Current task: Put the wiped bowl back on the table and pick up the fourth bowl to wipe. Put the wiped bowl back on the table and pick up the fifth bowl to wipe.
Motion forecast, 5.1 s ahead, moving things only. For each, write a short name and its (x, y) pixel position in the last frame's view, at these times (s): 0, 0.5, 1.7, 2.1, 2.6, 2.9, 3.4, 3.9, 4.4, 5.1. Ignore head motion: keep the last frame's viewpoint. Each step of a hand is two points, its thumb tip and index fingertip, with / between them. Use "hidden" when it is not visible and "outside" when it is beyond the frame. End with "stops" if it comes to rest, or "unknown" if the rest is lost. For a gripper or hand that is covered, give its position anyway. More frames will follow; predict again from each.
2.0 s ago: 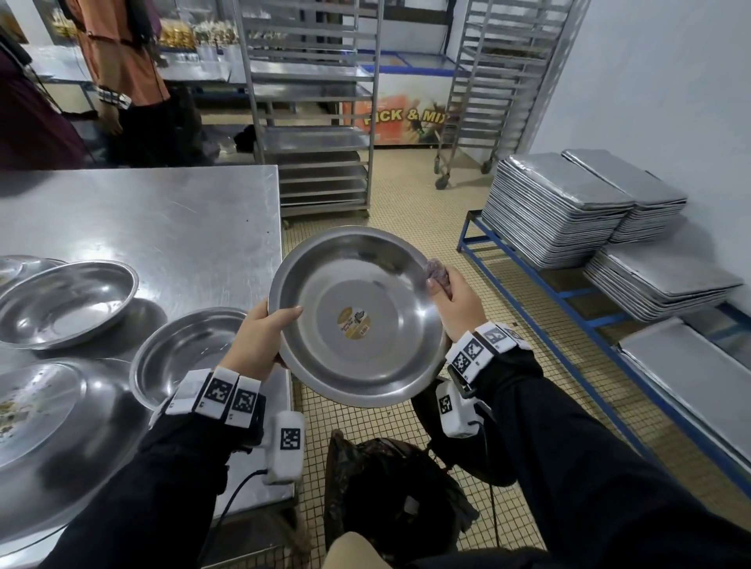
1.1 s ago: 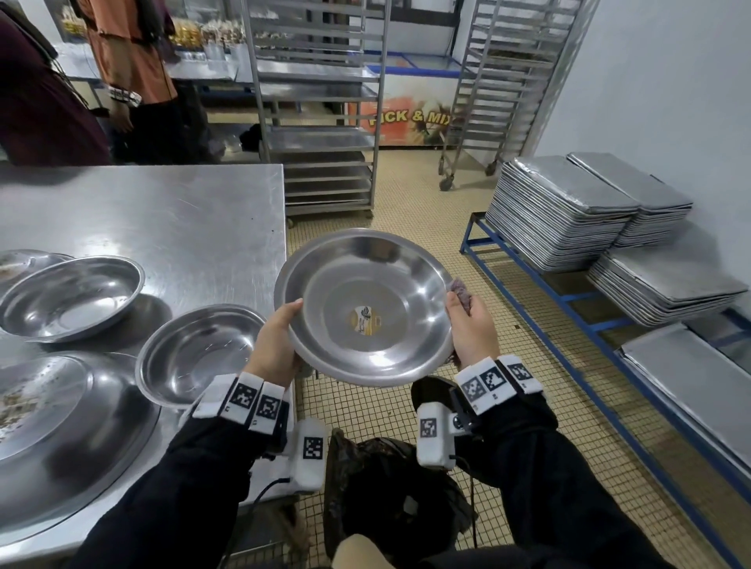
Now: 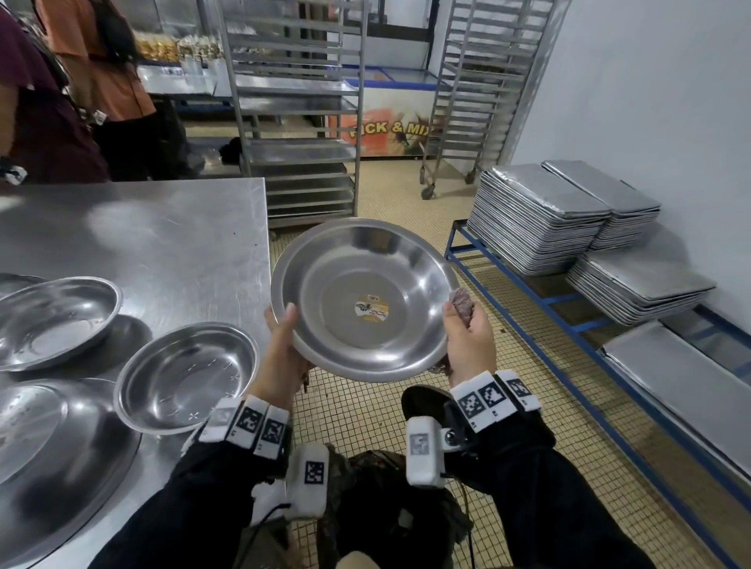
steel bowl with sticker: (365, 299) (357, 296) (344, 318) (354, 284) (365, 302) (380, 270) (352, 310) (294, 309) (226, 313) (217, 275)
grey-purple wiping cloth: (462, 305) (445, 314) (440, 300) (435, 312) (464, 283) (466, 302) (451, 297) (390, 318) (309, 303) (258, 247)
left hand: (298, 301)/(317, 297) (313, 324)/(335, 340) (274, 303)/(303, 299) (336, 330)/(354, 342) (297, 298)/(325, 300) (348, 302)/(367, 317) (270, 292)/(302, 295) (227, 355)/(220, 350) (108, 356)/(124, 365) (143, 301)/(143, 305)
right hand: (447, 301)/(444, 305) (429, 309)/(433, 311) (427, 303)/(425, 304) (420, 306)/(428, 307) (451, 284)/(448, 288) (448, 295)/(453, 296) (434, 297)/(433, 301) (369, 322)/(374, 321) (292, 311)/(301, 311) (249, 255)/(259, 253)

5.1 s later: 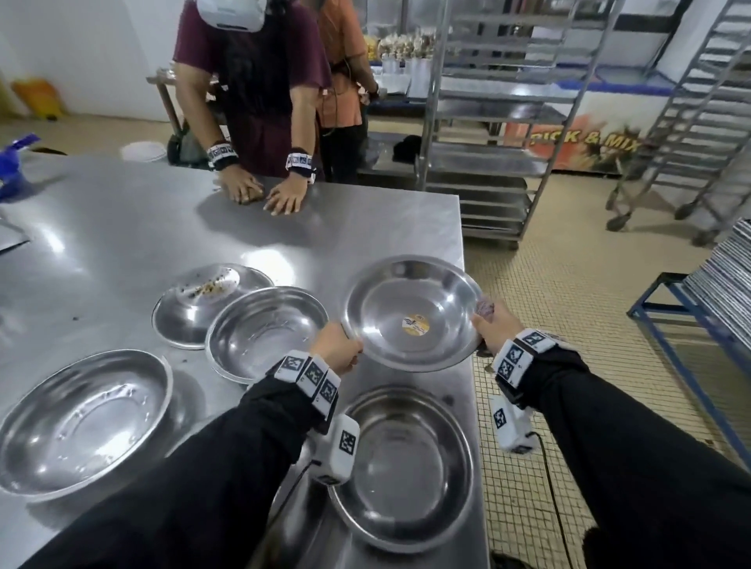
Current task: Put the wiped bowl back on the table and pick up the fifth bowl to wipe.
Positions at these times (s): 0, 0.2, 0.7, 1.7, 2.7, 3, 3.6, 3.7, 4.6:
steel bowl with sticker: (414, 313) (412, 320) (400, 320) (395, 316) stops
steel bowl with crumbs and sticker: (204, 297) (204, 297) (204, 297) (204, 297) (204, 304) (195, 301) (129, 273) (122, 271) (372, 339)
grey-purple wiping cloth: (485, 309) (478, 310) (464, 313) (267, 282) (239, 269) (233, 268) (177, 227) (175, 221) (445, 267)
left hand: (360, 346)/(362, 353) (367, 352)/(364, 363) (360, 348)/(356, 358) (163, 312)/(154, 322) (169, 295)/(159, 318) (159, 279)/(162, 306) (67, 252)/(83, 273) (55, 242)/(82, 271) (296, 305)/(314, 325)
right hand: (473, 317)/(481, 314) (469, 318)/(478, 312) (461, 318)/(462, 315) (262, 261)/(267, 284) (236, 269)/(249, 279) (227, 270)/(237, 272) (175, 231)/(185, 230) (173, 225)/(184, 223) (458, 277)/(461, 279)

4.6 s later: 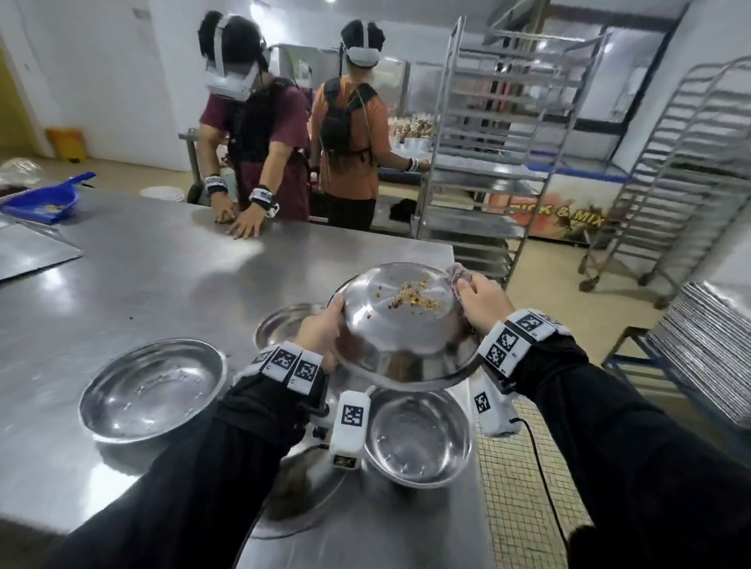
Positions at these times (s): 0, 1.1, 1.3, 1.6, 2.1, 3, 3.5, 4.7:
steel bowl with crumbs and sticker: (405, 325) (649, 465) (655, 466) (633, 460) (582, 460) (571, 442) (650, 416) (652, 422)
grey-purple wiping cloth: (459, 276) outside outside (737, 426) (659, 497) (649, 497) (685, 403) (689, 432)
left hand: (352, 295)/(359, 315) (575, 386)/(588, 405) (583, 396)/(597, 417) (568, 402)/(579, 424) (538, 408)/(542, 425) (537, 402)/(547, 415) (632, 373)/(649, 391) (610, 370)/(628, 391)
right hand: (469, 281)/(470, 287) outside outside (746, 437)/(729, 406) (678, 512)/(655, 482) (669, 501)/(647, 479) (706, 405)/(712, 378) (674, 444)/(682, 408)

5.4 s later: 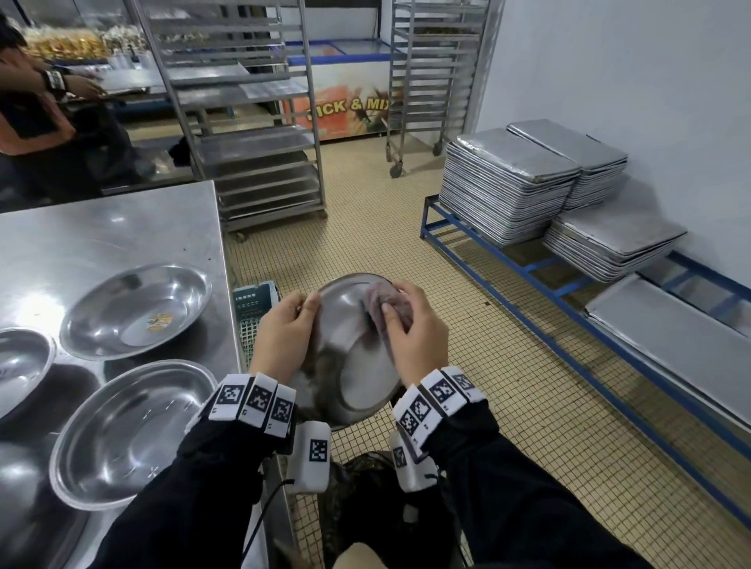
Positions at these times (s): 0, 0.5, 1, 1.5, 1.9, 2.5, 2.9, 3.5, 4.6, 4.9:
steel bowl with crumbs and sticker: (347, 348) (346, 355) (355, 350) (369, 375) (364, 385) (357, 368) (350, 371) (367, 365) (362, 361) (352, 361)
grey-purple wiping cloth: (385, 304) (391, 335) (397, 303) (426, 323) (397, 321) (391, 319) (393, 310) (439, 334) (404, 315) (395, 307)
left hand: (318, 293)/(324, 314) (302, 302)/(309, 328) (320, 298)/(325, 327) (328, 324)/(334, 313) (339, 323)/(341, 335) (333, 309)/(334, 337) (344, 306)/(346, 329) (312, 317)/(319, 325) (332, 311)/(339, 324) (336, 305)/(343, 317)
right hand: (382, 306)/(386, 288) (401, 318)/(404, 297) (407, 298)/(412, 281) (428, 322)/(421, 321) (403, 313)/(398, 311) (399, 322)/(399, 311) (366, 329)/(371, 306) (440, 323)/(428, 340) (412, 320)/(411, 305) (375, 332)/(381, 300)

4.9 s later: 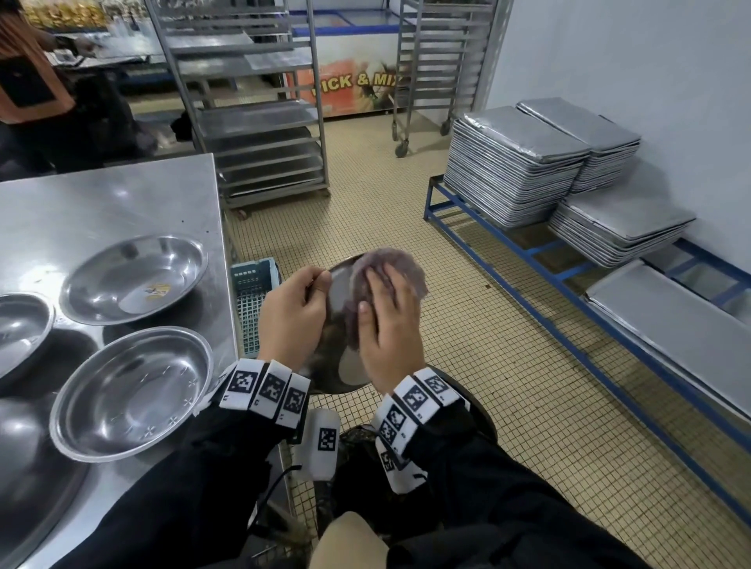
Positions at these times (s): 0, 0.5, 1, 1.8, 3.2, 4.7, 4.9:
steel bowl with crumbs and sticker: (340, 328) (356, 335) (355, 352) (340, 339) (345, 344) (362, 361) (360, 362)
grey-purple wiping cloth: (385, 277) (429, 308) (381, 297) (383, 310) (378, 288) (393, 304) (397, 298)
left hand: (325, 273)/(333, 286) (303, 287)/(315, 288) (346, 295)/(348, 301) (301, 281)/(308, 306) (318, 287)/(320, 311) (344, 302)/(343, 307) (334, 298)/(331, 323)
right hand: (363, 301)/(371, 270) (434, 299)/(419, 303) (386, 292)/(384, 296) (393, 301)/(396, 285) (387, 283)/(384, 272) (399, 295)/(398, 309) (414, 286)/(410, 283)

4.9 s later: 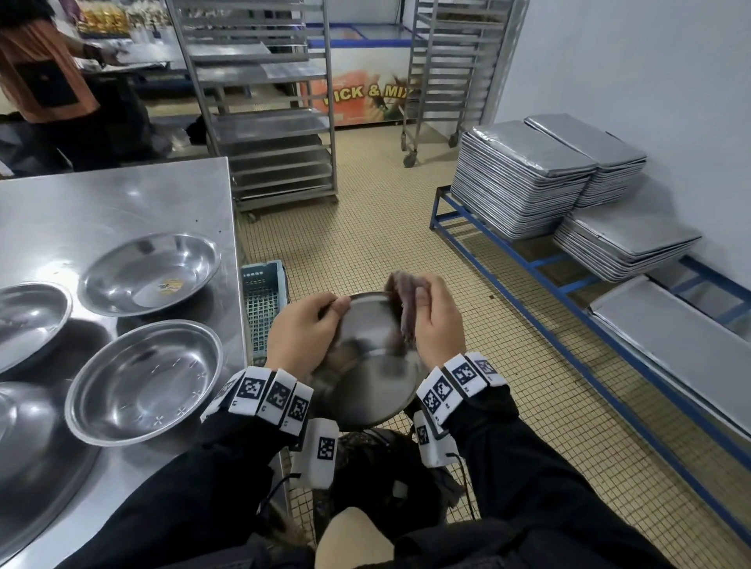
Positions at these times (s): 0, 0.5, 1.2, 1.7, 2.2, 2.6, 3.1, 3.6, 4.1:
steel bowl with crumbs and sticker: (366, 359) (355, 325) (363, 326) (370, 343) (373, 315) (385, 292) (361, 262) (348, 315) (351, 299)
grey-purple wiping cloth: (404, 299) (414, 303) (429, 308) (412, 295) (428, 278) (446, 341) (425, 339) (382, 292) (349, 355)
left hand: (344, 296)/(340, 320) (306, 270)/(320, 292) (308, 282)/(319, 308) (347, 297)/(348, 279) (349, 269)/(355, 288) (345, 289)/(337, 287) (316, 285)/(317, 272) (307, 289)/(316, 289) (303, 277)/(313, 279)
right hand: (420, 288)/(416, 285) (420, 295)/(409, 301) (432, 303)/(428, 299) (419, 287)/(411, 292) (429, 287)/(430, 274) (437, 310)/(436, 301) (431, 291)/(425, 304) (383, 308)/(380, 294) (356, 369)/(338, 360)

